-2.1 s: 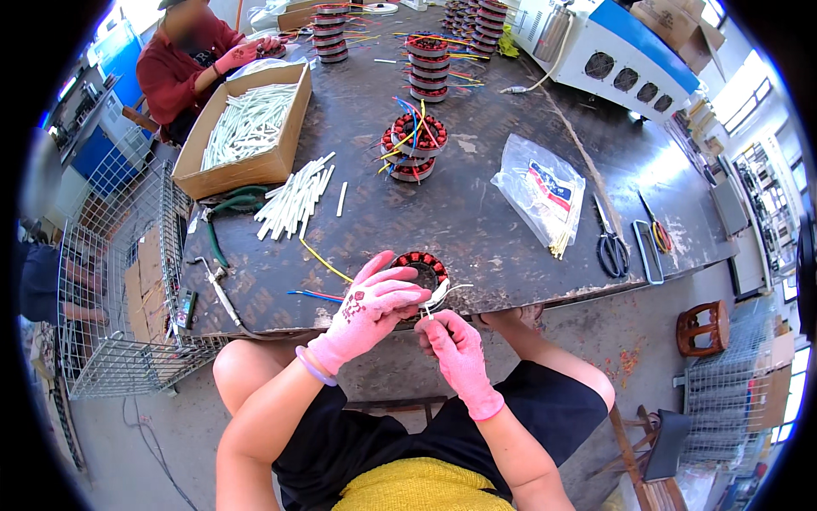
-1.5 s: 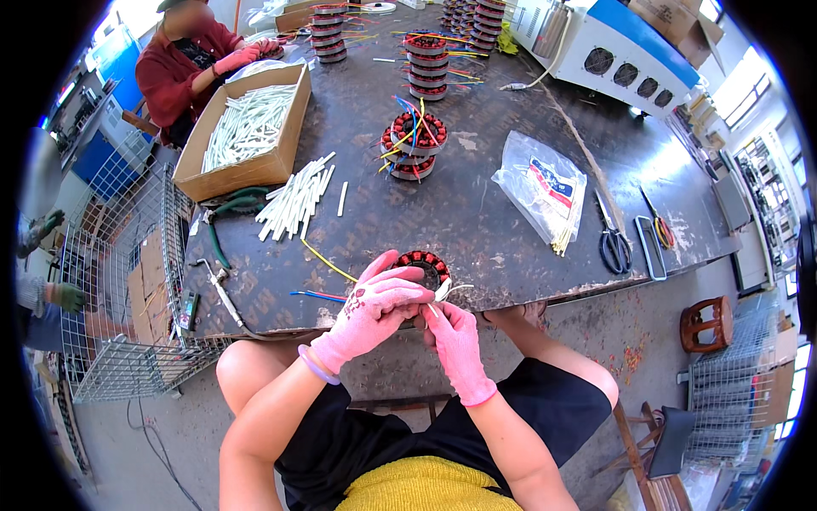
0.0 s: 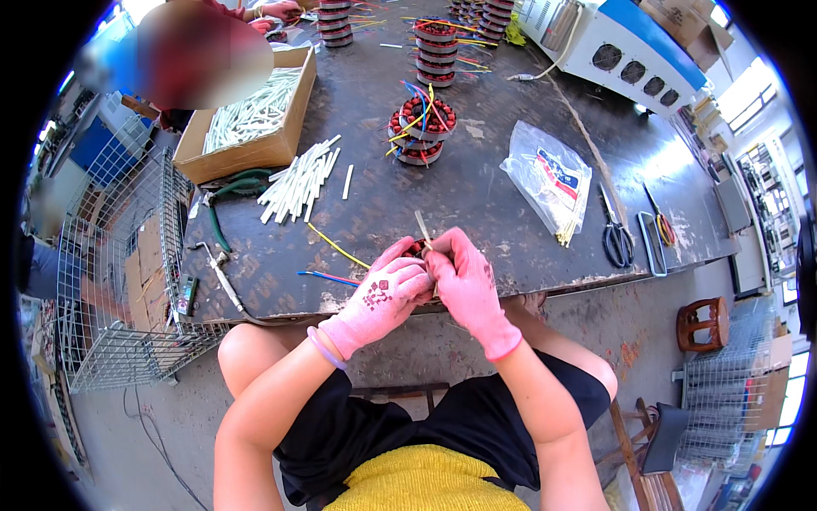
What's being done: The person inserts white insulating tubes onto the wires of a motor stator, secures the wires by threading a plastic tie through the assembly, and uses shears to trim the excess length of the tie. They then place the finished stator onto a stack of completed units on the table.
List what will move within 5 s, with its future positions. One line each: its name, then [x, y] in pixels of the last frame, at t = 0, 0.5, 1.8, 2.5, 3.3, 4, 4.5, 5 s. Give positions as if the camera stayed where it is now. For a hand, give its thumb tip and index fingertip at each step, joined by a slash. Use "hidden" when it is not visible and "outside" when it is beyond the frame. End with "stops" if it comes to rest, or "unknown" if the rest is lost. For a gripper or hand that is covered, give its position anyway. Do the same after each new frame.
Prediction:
white plastic cable tie: [423, 231] [433, 270] [416, 281] [412, 285] [412, 286] [411, 285] [411, 312] [412, 317]
white plastic cable tie: hidden hidden [503, 302] [464, 325] [467, 328] [443, 293] stops
left hand: [421, 295]/[426, 286] [426, 308]/[431, 286] [408, 312]/[419, 289] [414, 315]/[425, 287] [416, 314]/[425, 286] [414, 315]/[421, 285] [423, 311]/[441, 276] [427, 315]/[446, 279]
right hand: [434, 253]/[434, 256] [574, 250]/[574, 240] [528, 354]/[545, 345] [478, 388]/[495, 372] [486, 362]/[472, 343] [458, 322]/[448, 307] [454, 298]/[437, 297] [456, 301]/[447, 314]

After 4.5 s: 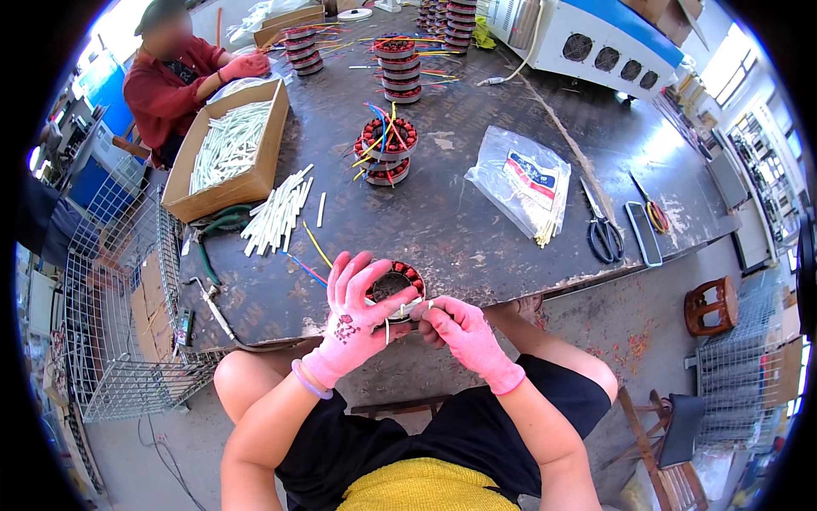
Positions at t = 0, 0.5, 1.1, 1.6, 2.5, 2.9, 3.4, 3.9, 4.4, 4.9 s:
red-coiled motor stator with white-sleeved wires: [393, 293] [394, 292] [395, 292] [397, 293] [400, 295] [403, 295] [400, 292] [406, 300] [371, 296] [371, 296]
white plastic cable tie: [387, 331] [385, 337] [385, 325] [391, 335] [388, 349] [387, 355] [396, 363] [386, 369] [323, 299] [323, 299]
white plastic cable tie: [415, 307] [416, 311] [425, 302] [424, 306] [444, 318] [449, 324] [415, 255] [437, 326] [332, 336] [337, 334]
large black-handled shears: [601, 226] [601, 226] [601, 226] [601, 226] [601, 226] [601, 226] [601, 226] [596, 228] [568, 314] [416, 378]
left hand: [402, 329]/[412, 294] [405, 332]/[418, 296] [408, 329]/[417, 297] [412, 327]/[421, 300] [424, 325]/[422, 283] [417, 330]/[414, 307] [416, 329]/[413, 305] [403, 341]/[415, 314] [319, 315]/[312, 277] [338, 338]/[344, 330]
right hand: [428, 314]/[412, 314] [428, 318]/[422, 330] [420, 306]/[419, 325] [414, 307]/[419, 323] [441, 309]/[435, 287] [433, 321]/[434, 318] [427, 261]/[425, 259] [595, 238]/[609, 241] [546, 341]/[529, 321] [425, 387]/[417, 415]

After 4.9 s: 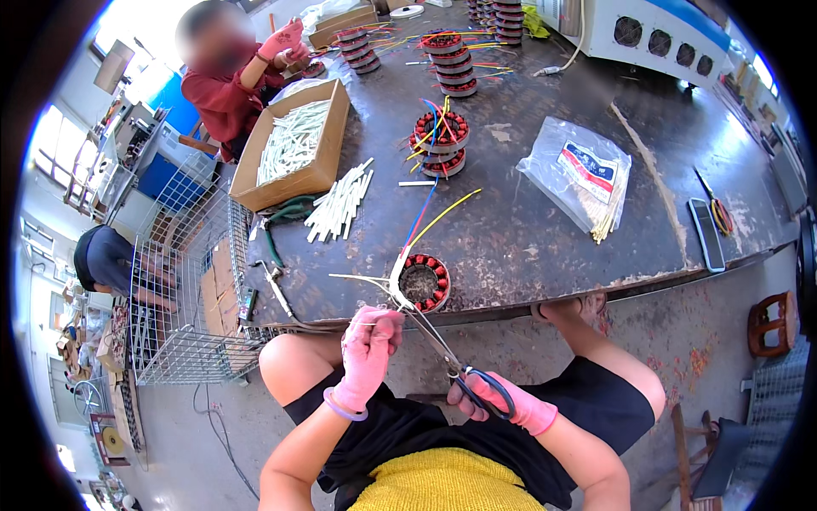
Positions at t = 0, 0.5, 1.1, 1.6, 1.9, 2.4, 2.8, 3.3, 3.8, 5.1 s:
red-coiled motor stator with white-sleeved wires: [423, 282] [423, 282] [423, 282] [423, 282] [423, 282] [423, 282] [423, 282] [423, 282] [423, 282] [205, 283]
white plastic cable tie: [370, 281] [370, 281] [378, 296] [347, 300] [336, 297] [330, 275] [328, 276] [306, 285] hidden hidden
white plastic cable tie: [387, 317] [378, 321] [354, 314] [349, 314] [344, 311] [336, 283] [338, 284] [318, 294] hidden hidden
large black-handled shears: [457, 367] [451, 360] [446, 371] [427, 359] [424, 361] [410, 347] [400, 337] [630, 269] [682, 215] [671, 218]
left hand: [387, 321]/[394, 314] [379, 324]/[392, 324] [388, 306]/[380, 284] [364, 298]/[378, 299] [357, 292]/[370, 292] [355, 267]/[373, 275] [358, 270]/[374, 280] [330, 272]/[354, 280] [214, 232]/[219, 233] [219, 281]/[210, 280]
right hand: [466, 377]/[455, 404] [455, 367]/[452, 394] [453, 383]/[443, 404] [430, 362]/[420, 388] [428, 366]/[424, 391] [427, 343]/[398, 381] [416, 332]/[393, 367] [628, 258]/[632, 265] [684, 215]/[693, 206] [389, 311]/[377, 275]

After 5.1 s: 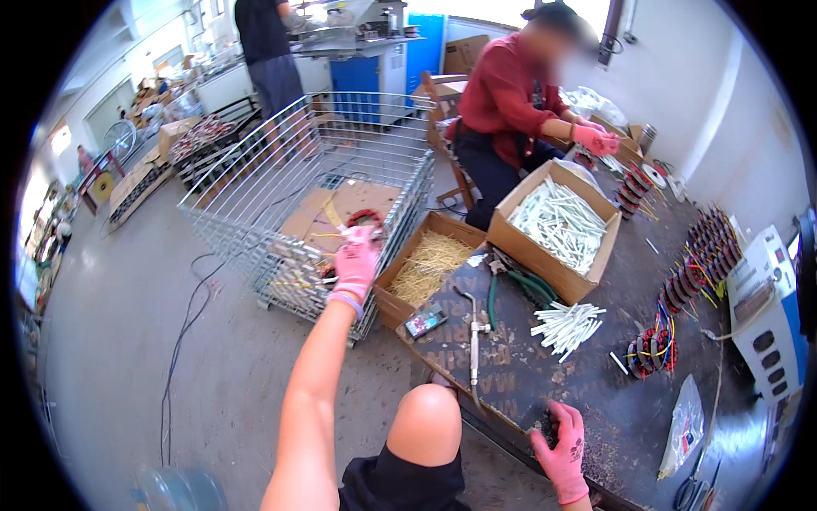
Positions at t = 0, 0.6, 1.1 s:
left hand: [377, 241]/[370, 230] [412, 233]/[406, 211] [613, 424]/[638, 392]
right hand: [534, 435]/[554, 405] [574, 420]/[584, 404] [663, 347]/[660, 355]

